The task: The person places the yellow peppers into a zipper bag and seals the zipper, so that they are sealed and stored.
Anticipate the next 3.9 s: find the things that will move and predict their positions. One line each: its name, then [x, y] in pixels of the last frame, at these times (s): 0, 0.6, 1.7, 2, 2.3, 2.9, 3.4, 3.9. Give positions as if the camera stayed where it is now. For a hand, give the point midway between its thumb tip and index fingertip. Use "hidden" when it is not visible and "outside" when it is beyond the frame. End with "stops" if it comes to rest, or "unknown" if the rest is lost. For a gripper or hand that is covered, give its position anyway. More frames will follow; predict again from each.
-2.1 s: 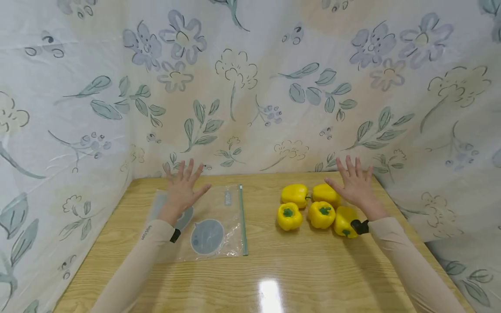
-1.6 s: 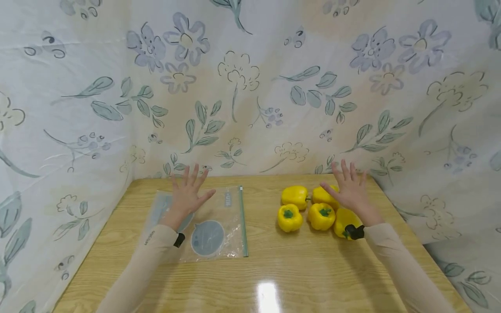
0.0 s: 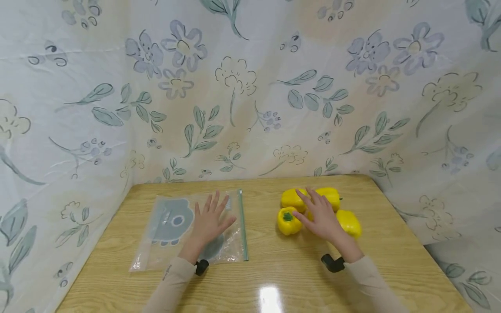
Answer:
right hand: [297, 203] [287, 214] [276, 216] [272, 216] [267, 217] [259, 218] [251, 224] [250, 228]

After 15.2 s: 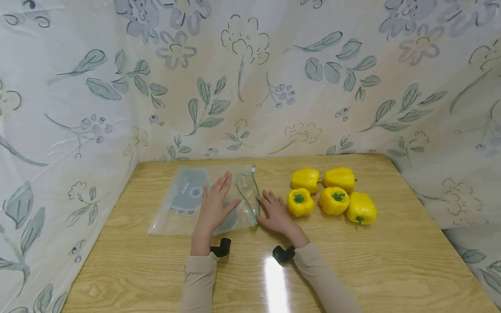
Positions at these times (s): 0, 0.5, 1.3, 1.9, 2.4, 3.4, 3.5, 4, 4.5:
right hand: [257, 206] [256, 207] [257, 207] [257, 206] [256, 202] [267, 195] [270, 195] [284, 202] [288, 208]

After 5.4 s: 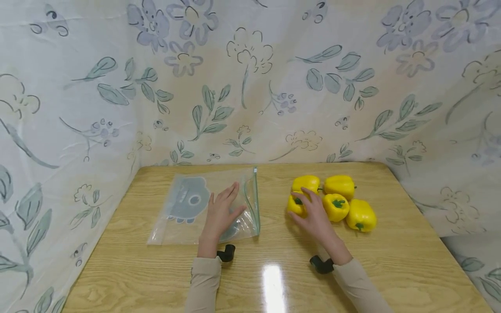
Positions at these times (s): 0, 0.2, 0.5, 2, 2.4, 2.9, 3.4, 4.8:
yellow bell pepper: [300, 205] [298, 204] [290, 201] [263, 201] [263, 202] [261, 204] [255, 204] [248, 206]
right hand: [293, 205] [291, 203] [286, 200] [260, 197] [260, 198] [261, 200] [262, 202] [261, 204]

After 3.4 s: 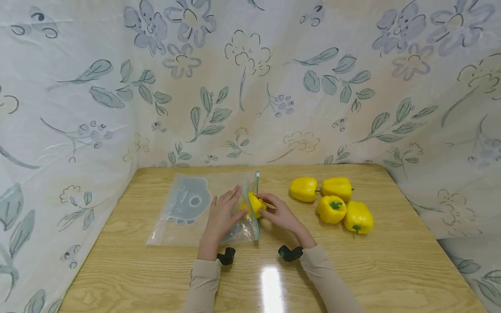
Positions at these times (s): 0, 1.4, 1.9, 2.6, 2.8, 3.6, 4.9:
yellow bell pepper: [253, 206] [246, 207] stops
right hand: [260, 204] [259, 206] [257, 206] [259, 203] [261, 203] [281, 196] [304, 183]

